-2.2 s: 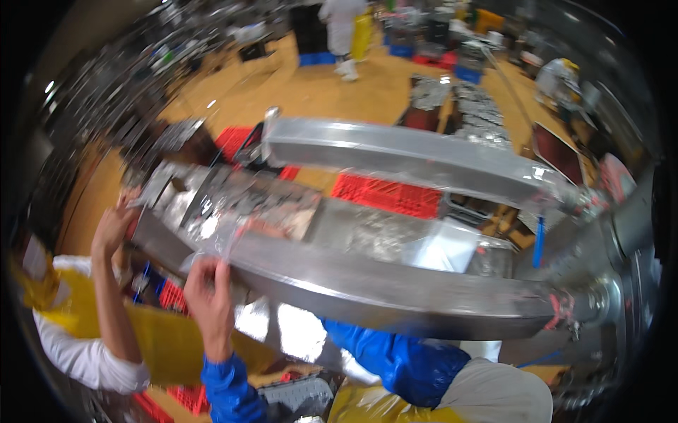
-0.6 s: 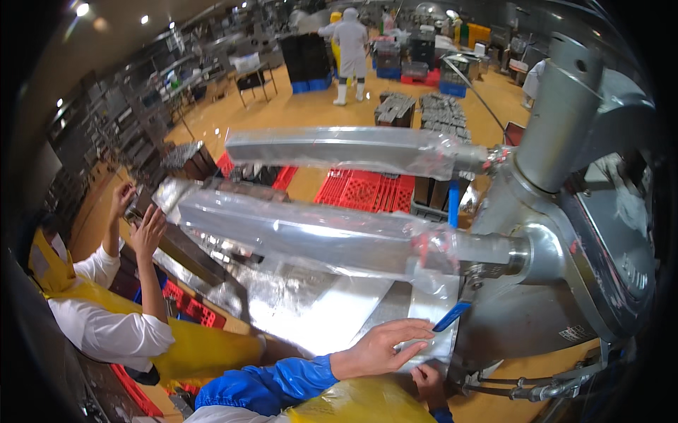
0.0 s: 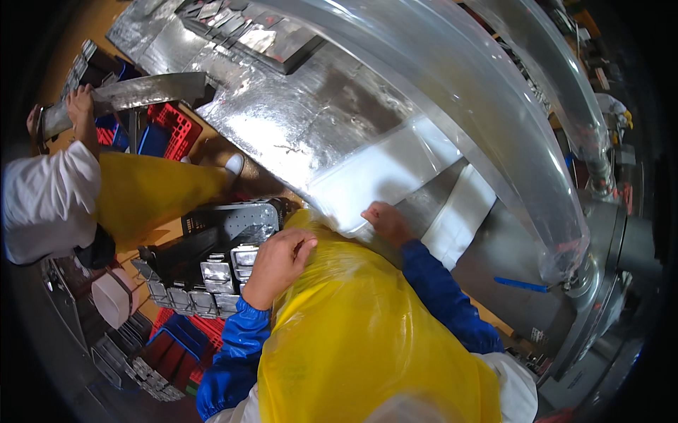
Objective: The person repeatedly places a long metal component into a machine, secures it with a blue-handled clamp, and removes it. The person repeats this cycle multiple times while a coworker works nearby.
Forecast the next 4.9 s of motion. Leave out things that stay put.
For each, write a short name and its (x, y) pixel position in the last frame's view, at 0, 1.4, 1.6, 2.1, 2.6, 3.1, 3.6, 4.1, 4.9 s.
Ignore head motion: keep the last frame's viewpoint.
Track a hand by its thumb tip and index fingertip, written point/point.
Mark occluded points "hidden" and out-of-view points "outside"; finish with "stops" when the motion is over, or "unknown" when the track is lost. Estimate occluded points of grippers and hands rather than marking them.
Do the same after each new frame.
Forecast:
clear plastic sleeve bag: hidden (397, 188) (407, 196) (428, 198) (416, 192) (412, 200) (430, 222) stops
left hand: (313, 243)/(310, 240) (377, 242)/(372, 231) (374, 213)/(376, 195) (423, 227)/(378, 244) (386, 202)/(373, 211) (402, 246)/(384, 241) (412, 249)/(418, 243) (400, 226)/(403, 218) (391, 213)/(391, 215)
right hand: (363, 217)/(372, 216) (374, 206)/(377, 204) (402, 222)/(407, 220) (422, 238)/(424, 236) (403, 234)/(405, 227) (398, 244)/(400, 240) (414, 256)/(416, 249) (424, 245)/(435, 234) (431, 250)/(436, 244)

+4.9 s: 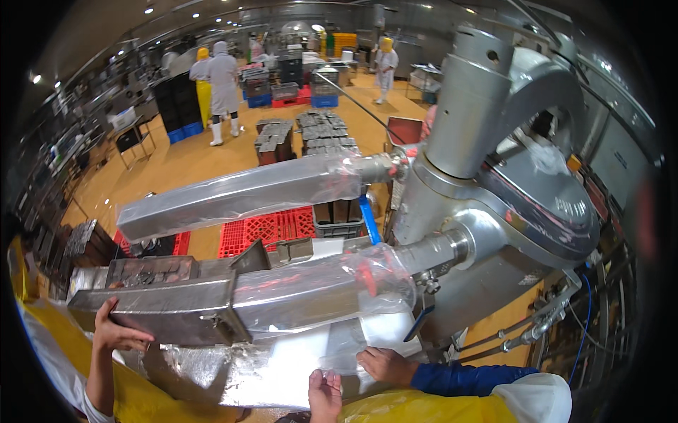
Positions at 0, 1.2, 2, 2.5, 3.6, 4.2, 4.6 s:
blue valve handle: (418, 324) (417, 328) (423, 318) (400, 332) (386, 334) (413, 324) (416, 325)
clear plastic sleeve bag: (344, 349) (344, 350) (337, 345) (345, 343) (292, 344) (303, 353) (336, 361)
left hand: (317, 373)/(319, 374) (330, 317)/(320, 307) (336, 287)/(331, 276) (336, 296)/(330, 286) (292, 343)/(280, 336) (306, 353)/(295, 345) (350, 370)/(341, 362)
right hand: (364, 366)/(361, 361) (426, 312)/(415, 305) (413, 311)/(413, 312) (411, 311)/(405, 311) (418, 294)/(410, 294) (431, 288)/(417, 284) (361, 369)/(356, 364)

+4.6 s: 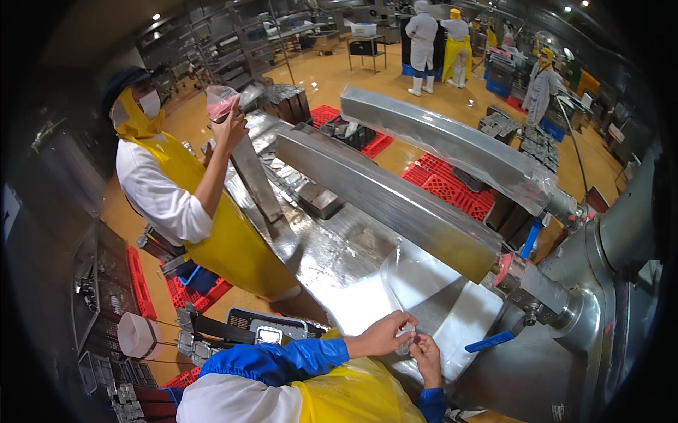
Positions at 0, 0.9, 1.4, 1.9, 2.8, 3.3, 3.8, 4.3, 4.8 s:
clear plastic sleeve bag: (408, 323) (326, 235) (294, 157) (323, 181) (422, 217) (407, 211) stops
left hand: (413, 333)/(415, 322) (297, 211)/(300, 215) (278, 140)/(279, 146) (374, 200)/(370, 199) (518, 307)/(518, 301) (483, 349)/(496, 333) (379, 342)/(383, 336) (340, 342)/(343, 338) (339, 335)/(343, 332)
right hand: (414, 345)/(416, 338) (338, 230)/(337, 234) (319, 151)/(313, 153) (404, 196)/(394, 194) (456, 354)/(449, 352) (450, 364)/(445, 364) (397, 337)/(400, 341) (361, 320)/(368, 319) (370, 316)/(372, 319)

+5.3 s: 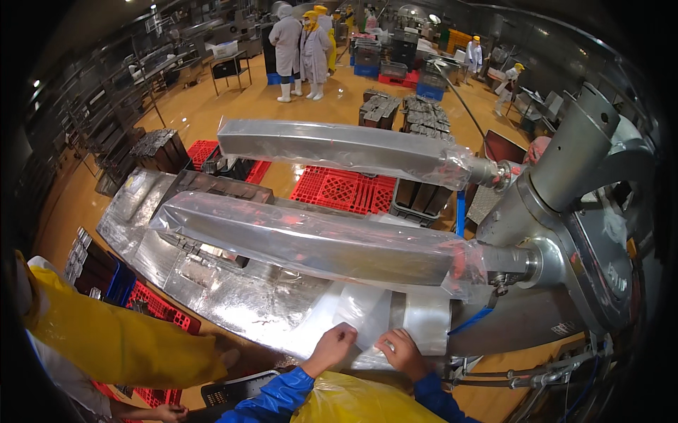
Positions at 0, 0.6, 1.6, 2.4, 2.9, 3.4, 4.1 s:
clear plastic sleeve bag: (362, 312) (389, 323) (395, 324) (379, 325) (364, 311) (360, 314) (395, 304)
left hand: (357, 331)/(353, 335) (380, 349)/(374, 341) (372, 345)/(363, 339) (361, 338)/(348, 345) (353, 317)/(339, 298) (340, 293)/(311, 271) (394, 311)/(373, 280)
right hand: (377, 347)/(383, 342) (406, 348)/(411, 346) (405, 345)/(418, 337) (400, 347)/(395, 350) (481, 316)/(470, 309) (475, 309)/(470, 300) (472, 306)/(474, 291)

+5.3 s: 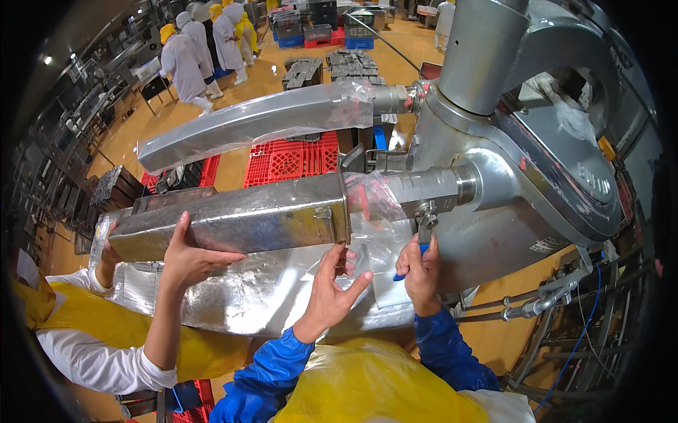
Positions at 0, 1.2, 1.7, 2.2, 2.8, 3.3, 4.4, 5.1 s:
blue valve handle: (413, 260) (366, 261) (402, 258) (413, 262) stops
clear plastic sleeve bag: (358, 264) (319, 271) (319, 276) (340, 290) (309, 292) (204, 282) (192, 236) (253, 221)
left hand: (370, 276)/(348, 244) (293, 286)/(286, 272) (291, 293)/(284, 279) (352, 303)/(344, 289) (292, 305)/(288, 300) (148, 280)/(151, 280) (266, 232)/(260, 228) (402, 241)/(398, 227)
right hand: (411, 242)/(411, 244) (420, 224)/(403, 225) (415, 227)/(418, 219) (380, 282)/(374, 281) (314, 274)/(315, 274) (180, 249)/(179, 255) (310, 236)/(306, 240) (370, 298)/(366, 304)

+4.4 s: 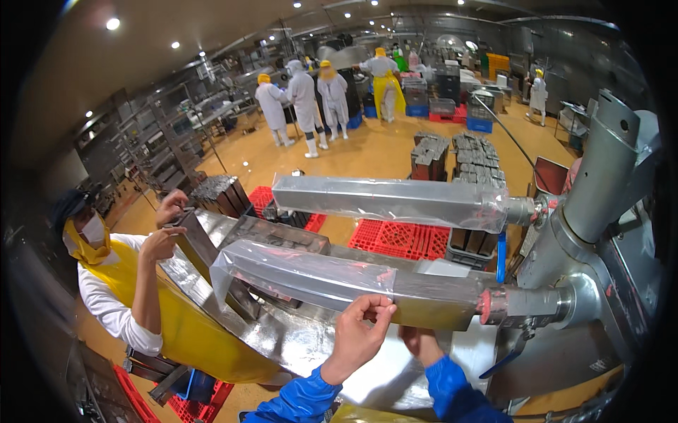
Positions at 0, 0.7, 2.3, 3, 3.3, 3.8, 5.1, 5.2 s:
clear plastic sleeve bag: (302, 277) (374, 290) (370, 286) stops
clear plastic sleeve bag: hidden hidden (392, 349) (388, 361) (408, 364) (414, 362) (414, 357) (419, 355)
left hand: (394, 310)/(389, 304) (500, 346)/(500, 333) (160, 404)/(145, 415) (349, 391)/(348, 389) (399, 379)/(395, 381) (394, 392)/(388, 387) (402, 369)/(396, 375) (411, 376)/(401, 384)
right hand: (414, 317)/(409, 320) (440, 387)/(433, 391) (381, 379)/(385, 377) (391, 377)/(392, 374) (411, 381)/(416, 373) (419, 387)/(423, 385) (436, 377)/(436, 378) (446, 373)/(442, 377)

